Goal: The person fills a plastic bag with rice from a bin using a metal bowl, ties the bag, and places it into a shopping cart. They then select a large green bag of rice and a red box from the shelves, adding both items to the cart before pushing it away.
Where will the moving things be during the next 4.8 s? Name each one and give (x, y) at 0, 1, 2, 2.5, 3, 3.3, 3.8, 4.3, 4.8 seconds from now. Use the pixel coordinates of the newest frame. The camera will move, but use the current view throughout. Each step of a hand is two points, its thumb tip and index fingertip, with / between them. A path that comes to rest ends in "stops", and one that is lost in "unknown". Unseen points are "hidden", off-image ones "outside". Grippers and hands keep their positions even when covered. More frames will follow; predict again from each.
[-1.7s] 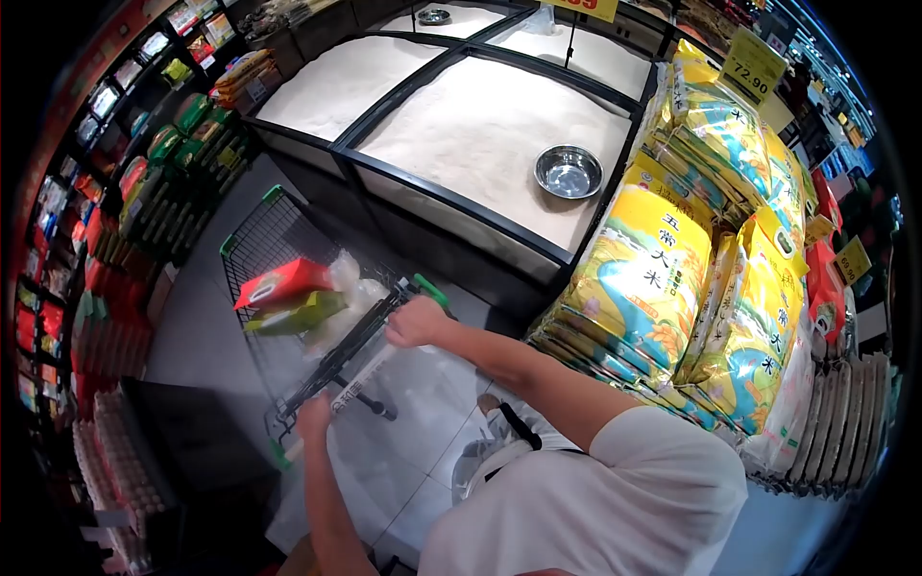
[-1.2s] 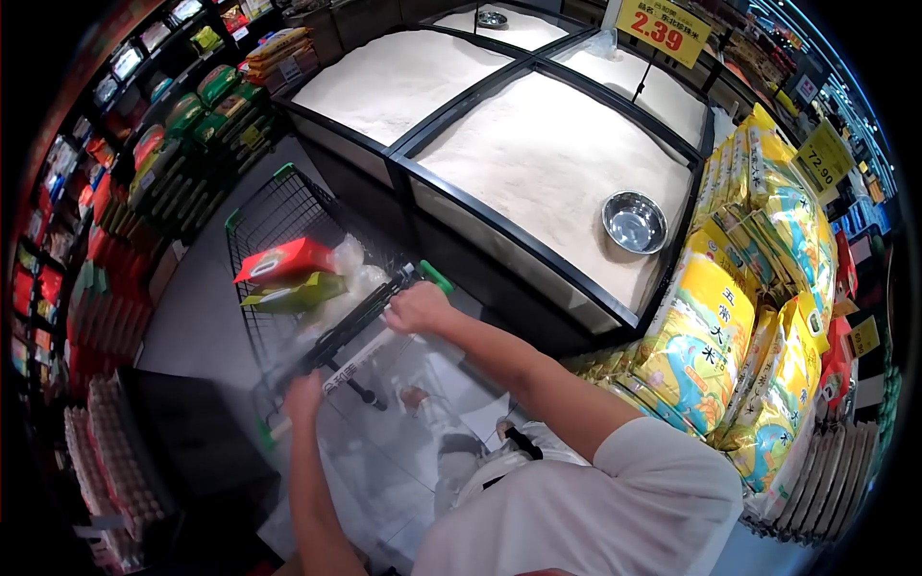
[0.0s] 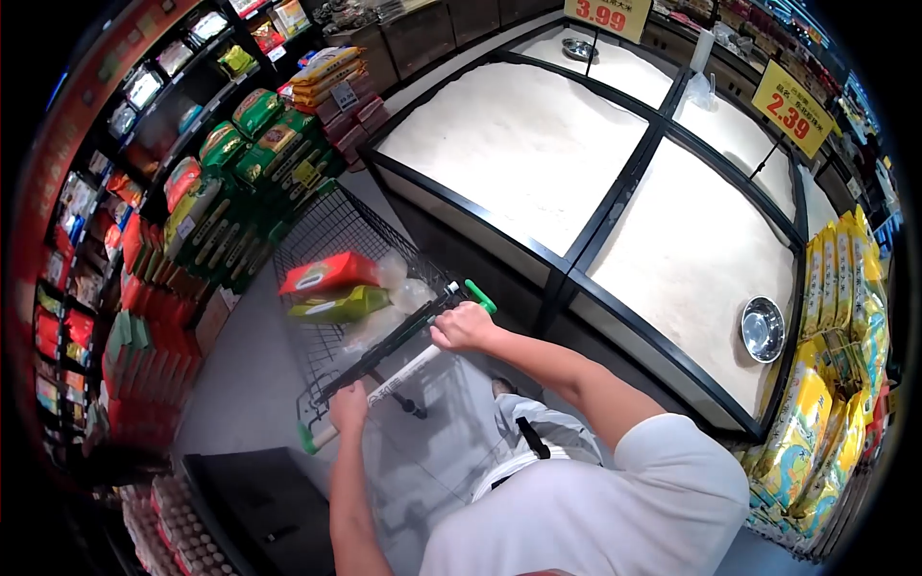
black wire shopping cart with green trim: (366, 302) (285, 209) (270, 149) (289, 115) (309, 90) (317, 77) (340, 58) (382, 34) (415, 19)
left hand: (356, 382)/(356, 391) (258, 272)/(259, 282) (247, 195)/(245, 204) (256, 160)/(255, 167) (272, 132)/(270, 138) (281, 112)/(279, 118) (308, 82)/(306, 89) (349, 55)/(349, 59) (384, 36)/(381, 41)
right hand: (433, 331)/(453, 330) (308, 233)/(323, 238) (278, 175)/(287, 179) (279, 148)/(289, 151) (286, 121)/(294, 124) (293, 108)/(299, 112) (320, 83)/(323, 88) (365, 53)/(368, 58) (401, 33)/(403, 38)

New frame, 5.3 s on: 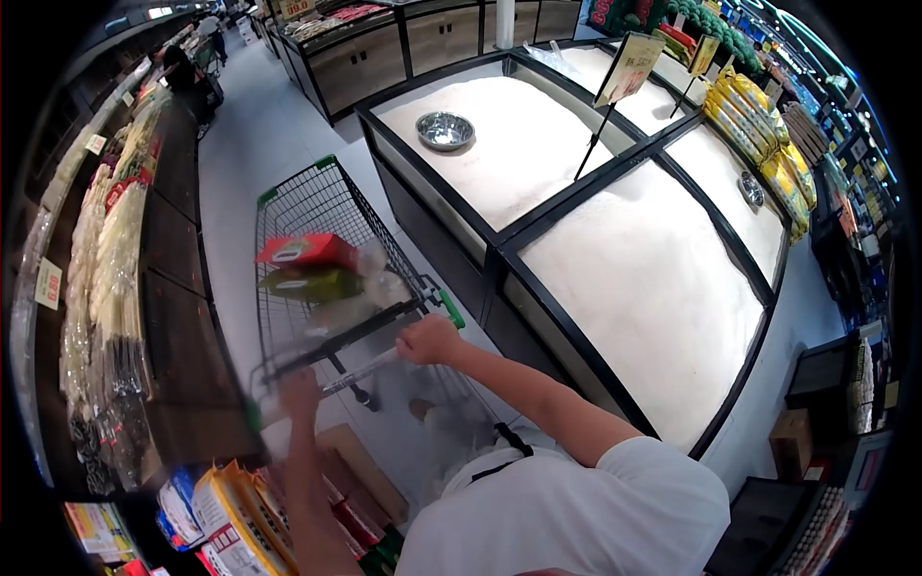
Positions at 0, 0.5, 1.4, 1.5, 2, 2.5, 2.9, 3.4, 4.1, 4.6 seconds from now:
black wire shopping cart with green trim: (334, 276) (325, 265) (410, 143) (406, 132) (371, 111) (334, 97) (295, 105) (339, 58) (377, 31) (376, 18)
left hand: (309, 369)/(306, 379) (307, 351)/(305, 363) (369, 224)/(363, 242) (363, 215)/(357, 228) (327, 189)/(321, 189) (297, 150)/(293, 162) (267, 149)/(264, 158) (311, 90)/(306, 99) (352, 49)/(346, 57) (351, 34)/(347, 39)
right hand: (400, 341)/(417, 342) (393, 313)/(409, 315) (469, 187)/(480, 193) (462, 173)/(473, 180) (412, 138)/(423, 143) (360, 123)/(370, 129) (311, 128)/(320, 133) (357, 73)/(365, 77) (389, 42)/(394, 47) (381, 28)/(386, 33)

